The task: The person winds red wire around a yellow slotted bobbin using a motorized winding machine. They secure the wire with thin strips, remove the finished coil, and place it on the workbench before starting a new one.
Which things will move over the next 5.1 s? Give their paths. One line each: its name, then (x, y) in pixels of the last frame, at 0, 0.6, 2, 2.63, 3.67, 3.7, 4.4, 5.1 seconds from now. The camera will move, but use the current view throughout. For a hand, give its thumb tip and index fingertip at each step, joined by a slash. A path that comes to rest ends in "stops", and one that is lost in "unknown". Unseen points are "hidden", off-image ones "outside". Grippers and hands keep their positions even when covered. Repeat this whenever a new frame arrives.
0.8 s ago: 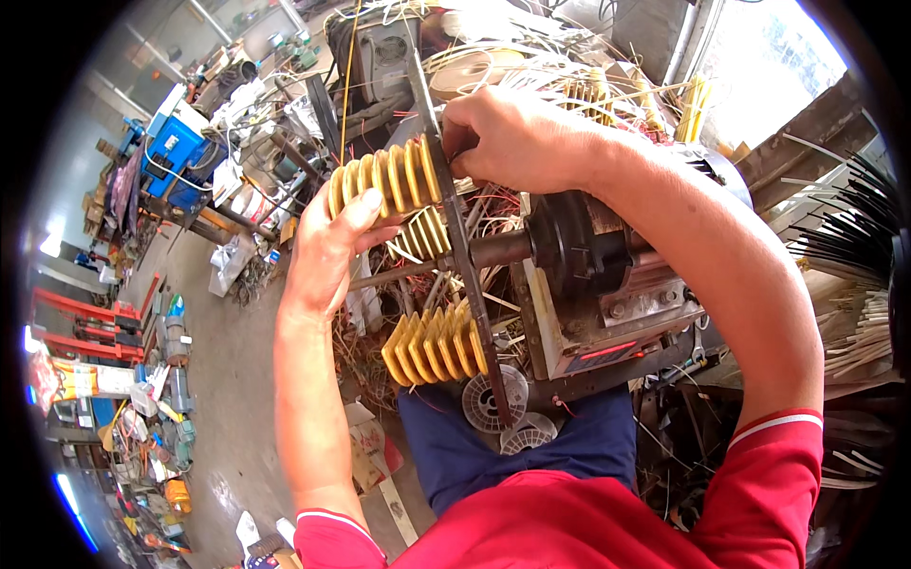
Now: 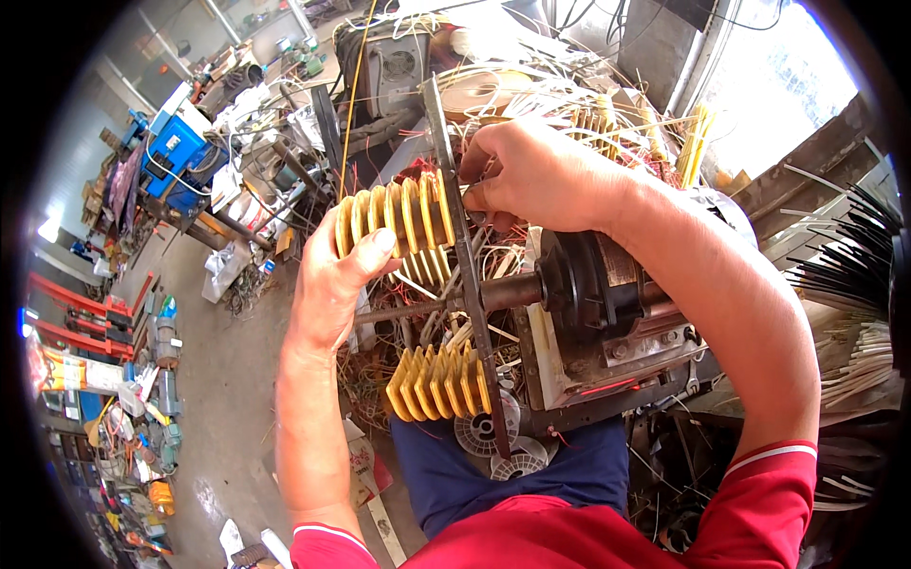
yellow slotted bobbin: (399, 216) (401, 214) (396, 206) (389, 264) (442, 292) (446, 292) (430, 276) (430, 276)
dark metal winding arm: (470, 292) (470, 292) (463, 288) (473, 300) (499, 332) (499, 335) (481, 318) (479, 316)
left hand: (386, 230)/(383, 197) (387, 226)/(386, 196) (383, 216)/(394, 202) (317, 214)/(341, 163) (443, 142)/(443, 122) (447, 139)/(446, 118) (452, 79)/(439, 73) (450, 66)/(450, 72)
right hand: (473, 201)/(476, 189) (476, 196)/(479, 189) (474, 215)/(495, 213) (486, 260)/(502, 233) (472, 243)/(493, 265) (474, 243)/(494, 266) (492, 220)/(500, 194) (497, 204)/(519, 192)

